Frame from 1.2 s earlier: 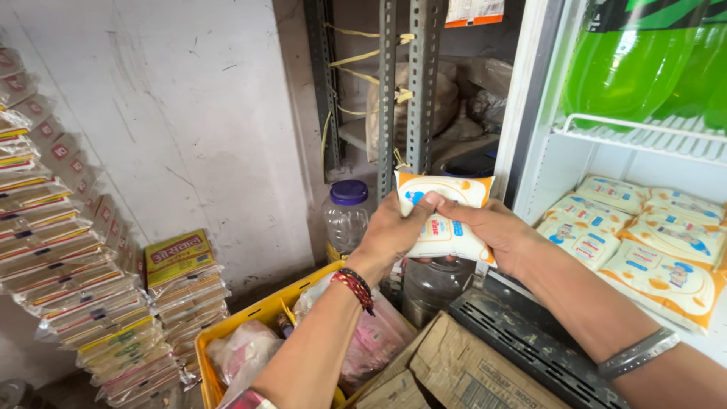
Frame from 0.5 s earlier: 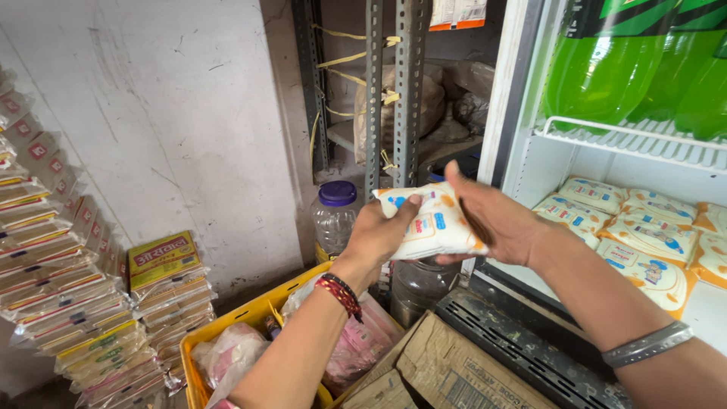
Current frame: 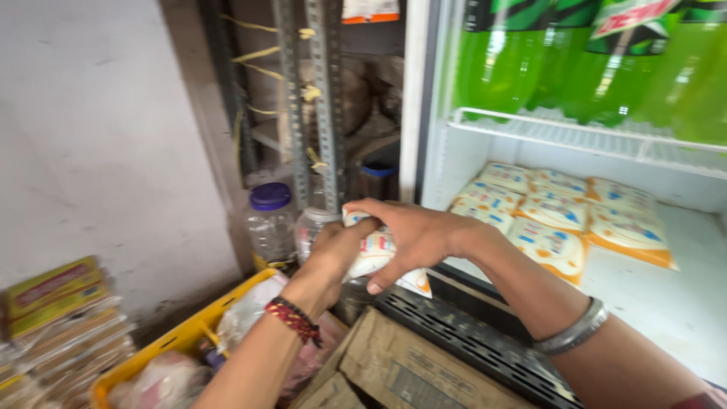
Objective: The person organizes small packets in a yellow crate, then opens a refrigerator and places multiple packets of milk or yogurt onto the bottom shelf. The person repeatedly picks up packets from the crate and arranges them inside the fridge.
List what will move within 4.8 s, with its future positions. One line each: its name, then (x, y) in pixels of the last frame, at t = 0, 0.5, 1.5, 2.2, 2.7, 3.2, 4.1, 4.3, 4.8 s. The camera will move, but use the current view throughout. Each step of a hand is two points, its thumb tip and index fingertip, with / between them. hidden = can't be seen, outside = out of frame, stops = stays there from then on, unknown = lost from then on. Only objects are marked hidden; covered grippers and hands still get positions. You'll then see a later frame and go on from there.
white and orange milk packet: (381, 250) (576, 242) (638, 272) (619, 273) stops
left hand: (374, 221)/(384, 232) (486, 235)/(487, 245) (448, 258)/(450, 263) (438, 263)/(443, 267) (448, 259)/(453, 264) (394, 232)/(402, 219) outside outside unknown
right hand: (377, 294)/(349, 205) (566, 258)/(539, 210) (632, 284)/(579, 236) (581, 253)/(591, 222) (559, 241)/(581, 221) (415, 243)/(420, 248) unknown

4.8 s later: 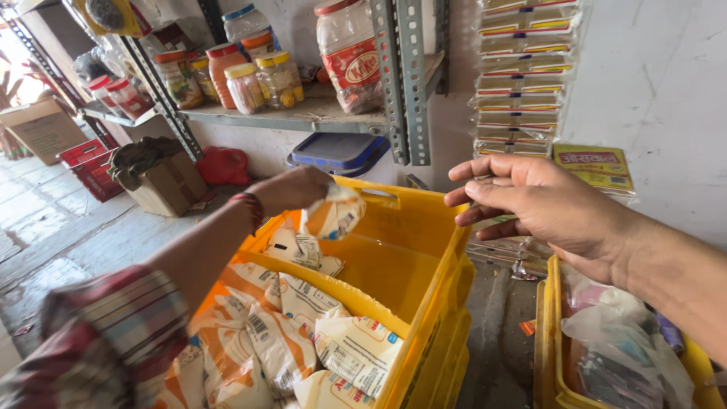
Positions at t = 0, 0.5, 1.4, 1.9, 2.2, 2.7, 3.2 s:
white and orange milk packet: (334, 212) (627, 203) hidden hidden hidden outside hidden
left hand: (327, 195)/(332, 193) (569, 171)/(586, 182) unknown
right hand: (475, 187)/(455, 188) (680, 166)/(582, 169) unknown

